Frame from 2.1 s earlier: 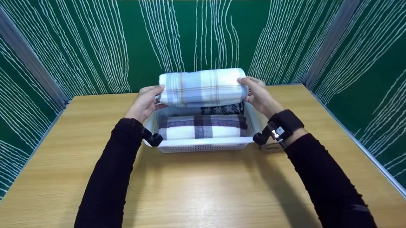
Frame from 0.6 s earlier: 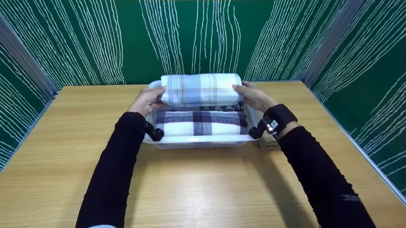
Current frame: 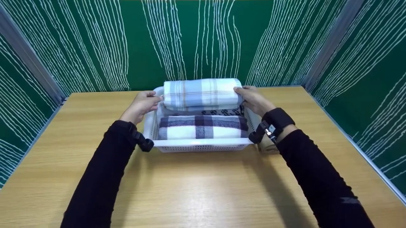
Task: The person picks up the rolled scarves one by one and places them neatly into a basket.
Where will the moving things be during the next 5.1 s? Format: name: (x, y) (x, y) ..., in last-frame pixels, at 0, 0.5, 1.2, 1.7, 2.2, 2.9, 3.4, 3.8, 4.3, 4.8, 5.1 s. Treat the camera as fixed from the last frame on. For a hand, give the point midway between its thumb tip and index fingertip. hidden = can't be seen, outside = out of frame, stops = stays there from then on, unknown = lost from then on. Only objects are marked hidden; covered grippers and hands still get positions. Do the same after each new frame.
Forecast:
tan rolled scarf: (268, 146) (268, 146) (268, 146) (268, 146) (270, 129) (272, 134) (275, 146) (275, 152) (278, 156) (284, 161) (284, 162)
left hand: (166, 95) (152, 105) (159, 114) (161, 115) stops
right hand: (243, 87) (245, 87) (262, 85) (276, 98) (273, 117) (272, 123) (278, 134) (282, 141) (283, 147) (289, 152) (293, 154)

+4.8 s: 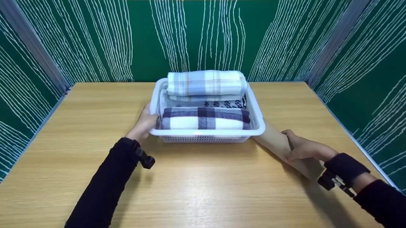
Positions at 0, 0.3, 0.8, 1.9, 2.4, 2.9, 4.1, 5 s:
tan rolled scarf: (286, 149) (286, 150) (288, 154) (275, 158) (258, 160) (237, 161) (215, 163) (214, 162)
right hand: (290, 145) (294, 148) (298, 152) (284, 158) (267, 159) (248, 160) (224, 161) (267, 150)

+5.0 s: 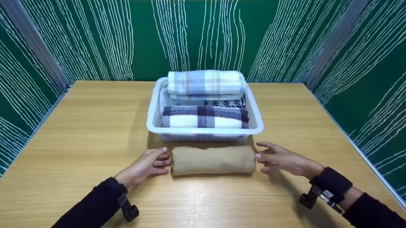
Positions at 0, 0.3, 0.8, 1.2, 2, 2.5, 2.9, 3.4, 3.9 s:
tan rolled scarf: (213, 160) (213, 160) (213, 161) (213, 164) (213, 122) (211, 99) (208, 98) (208, 102) hidden
left hand: (175, 149) (190, 156) (191, 159) (189, 162) (179, 118) (183, 94) (183, 95) (183, 97) unknown
right hand: (265, 149) (256, 153) (248, 157) (250, 159) (255, 118) (250, 95) (244, 94) (243, 97) unknown

